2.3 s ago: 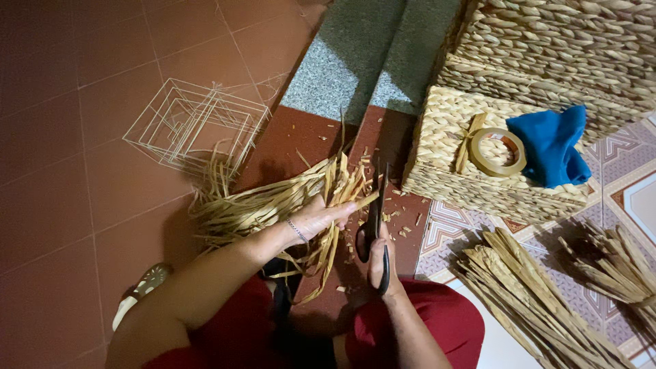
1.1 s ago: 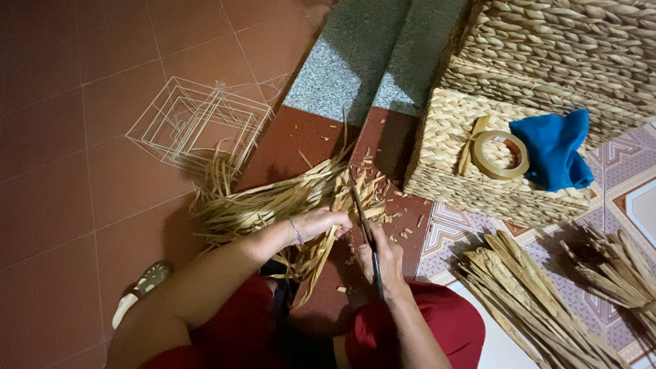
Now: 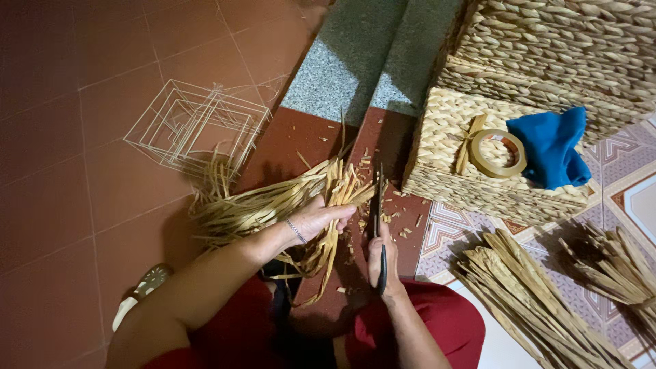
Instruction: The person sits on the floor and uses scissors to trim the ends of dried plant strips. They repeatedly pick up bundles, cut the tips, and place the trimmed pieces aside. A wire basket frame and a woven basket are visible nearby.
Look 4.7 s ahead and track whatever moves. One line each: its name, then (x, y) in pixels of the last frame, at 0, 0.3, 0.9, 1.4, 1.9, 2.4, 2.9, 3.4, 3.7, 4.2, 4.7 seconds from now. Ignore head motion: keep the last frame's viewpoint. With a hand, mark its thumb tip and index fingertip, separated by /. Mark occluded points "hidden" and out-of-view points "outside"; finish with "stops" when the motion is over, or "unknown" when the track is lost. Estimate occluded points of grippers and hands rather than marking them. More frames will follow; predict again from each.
black-handled scissors: (376, 225) (376, 226) (372, 226) (373, 226) (368, 227) (369, 227) (382, 220) (368, 233) (363, 236) (357, 247) (361, 254)
left hand: (353, 210)/(345, 215) (354, 210)/(340, 207) (353, 208)/(341, 218) (351, 205)/(348, 213) (347, 195)/(346, 201) (350, 199)/(344, 209) (352, 209)/(346, 202) (350, 205)/(344, 208) (352, 209)/(323, 188) (338, 222)/(348, 210) (339, 232)/(351, 213)
right hand: (378, 239)/(371, 221) (379, 238)/(365, 229) (379, 239)/(362, 220) (376, 236)/(366, 220) (372, 239)/(358, 227) (375, 238)/(359, 228) (380, 224)/(373, 232) (366, 245)/(377, 226) (369, 257)/(376, 233) (366, 247)/(374, 237) (336, 204)/(331, 176)

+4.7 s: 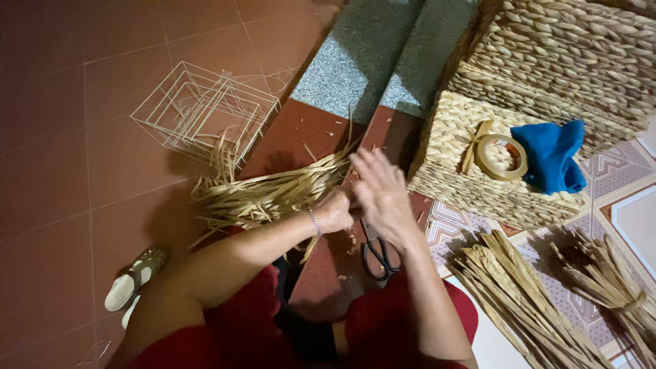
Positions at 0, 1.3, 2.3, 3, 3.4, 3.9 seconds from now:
small bunch of dried strips: (348, 200) (275, 164) (280, 182) (313, 220) (331, 219) (327, 176)
left hand: (353, 216)/(365, 199) (229, 79)/(250, 90) (167, 120)/(185, 122) (338, 208)/(347, 176) (363, 211)/(366, 212) (341, 177)/(337, 180)
right hand: (364, 182)/(356, 158) (312, 231)/(309, 224) (384, 224)/(389, 237) (363, 226)/(358, 220) (366, 212)/(362, 208) (413, 220)/(416, 216)

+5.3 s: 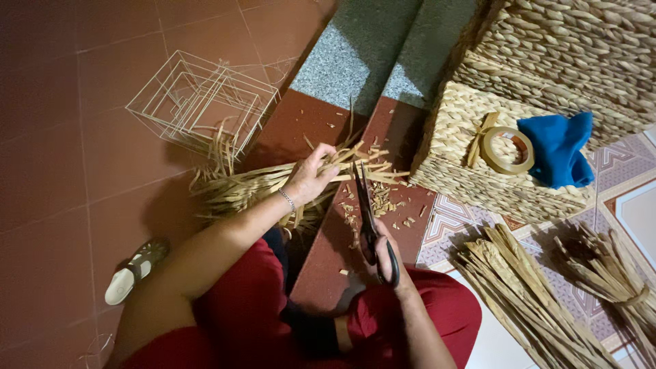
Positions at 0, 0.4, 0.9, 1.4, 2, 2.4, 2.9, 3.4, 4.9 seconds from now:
black-handled scissors: (369, 225) (372, 204) (396, 210) (385, 211) (429, 209) (392, 208) (399, 207) (421, 209) (407, 209)
small bunch of dried strips: (323, 169) (334, 180) (327, 175) (329, 178) (331, 168) (329, 166) (331, 175) (332, 173) (335, 184)
left hand: (338, 170)/(334, 159) (348, 182)/(347, 172) (335, 172)/(336, 166) (341, 175)/(341, 167) (338, 169)/(339, 167) (334, 165)/(336, 171) (338, 175)/(339, 182) (339, 175)/(340, 181) (341, 183)/(328, 192)
right hand: (384, 237)/(362, 220) (374, 214)/(371, 197) (400, 220)/(384, 214) (388, 219)/(382, 206) (434, 216)/(416, 202) (399, 213)/(379, 224) (398, 216)/(391, 204) (424, 218)/(408, 209) (416, 211)/(399, 202)

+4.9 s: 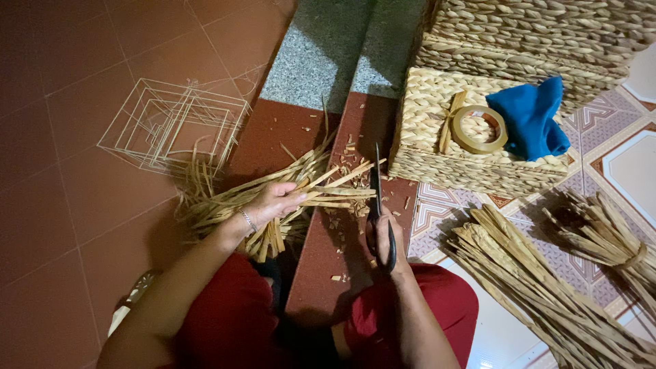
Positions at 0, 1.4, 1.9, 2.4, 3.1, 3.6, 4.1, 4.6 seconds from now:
black-handled scissors: (376, 210) (342, 229) (342, 227) (348, 225) (348, 227) (369, 232) stops
small bunch of dried strips: (299, 197) (285, 179) (286, 180) (288, 181) (287, 168) (386, 223) (484, 248) hidden
left hand: (305, 195)/(294, 206) (295, 186)/(294, 184) (298, 187)/(296, 186) (300, 188)/(298, 188) (293, 172)/(293, 174) (385, 230)/(384, 214) (411, 240)/(418, 203) (406, 247)/(415, 215)
right hand: (384, 212)/(369, 203) (358, 226)/(331, 237) (357, 224)/(335, 254) (356, 221)/(342, 241) (349, 247)/(356, 219) (335, 259)/(349, 232) (484, 247)/(468, 240) outside/(645, 363)

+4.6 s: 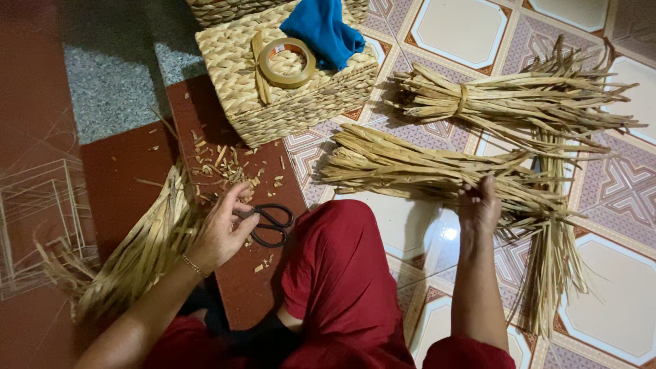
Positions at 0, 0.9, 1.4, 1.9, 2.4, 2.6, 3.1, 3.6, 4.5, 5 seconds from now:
large bundle of dried strips: (436, 174) (436, 174) (436, 174) (427, 172) (432, 171) (429, 174) (427, 170) (424, 166) (401, 170) (403, 164)
left hand: (256, 218)/(248, 184) (244, 234)/(238, 203) (240, 232)/(233, 202) (243, 229)/(236, 200) (239, 227)/(235, 204) (276, 196)/(269, 181) (310, 152)/(307, 142) (311, 151)/(308, 142) (92, 217)/(92, 215) (141, 221)/(131, 210)
right hand: (492, 175)/(484, 180) (370, 214)/(381, 154) (357, 190)/(361, 123) (364, 195)/(355, 134) (359, 163)/(365, 128) (354, 170)/(347, 131) (355, 188)/(354, 130) (360, 189)/(358, 131) (351, 183)/(355, 154) (359, 180)/(360, 152)

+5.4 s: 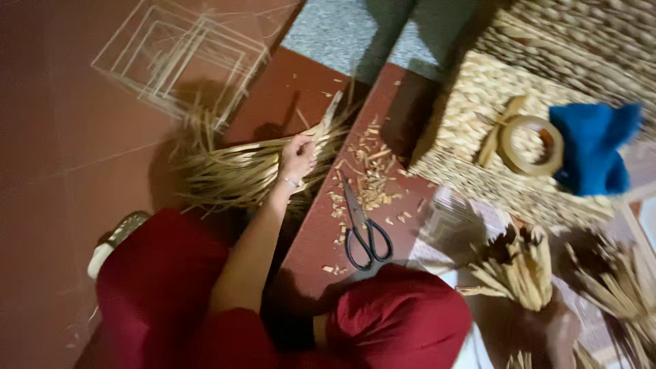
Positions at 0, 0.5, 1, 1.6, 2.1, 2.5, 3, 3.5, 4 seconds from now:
large bundle of dried strips: (543, 318) (496, 360) outside outside outside outside outside outside outside
single dried strip: (323, 123) (444, 339) (445, 319) outside (462, 345) (474, 345) (498, 366) outside outside
left hand: (316, 142)/(316, 140) (452, 273)/(462, 262) (457, 314)/(468, 310) outside outside (471, 358)/(480, 356) outside outside/(504, 368) (475, 364)/(494, 355)
right hand: (518, 295)/(546, 284) (485, 362)/(515, 321) (485, 361)/(517, 316) (452, 341)/(504, 340) (432, 352)/(482, 331) (476, 353)/(481, 327) (515, 363)/(505, 350) outside outside

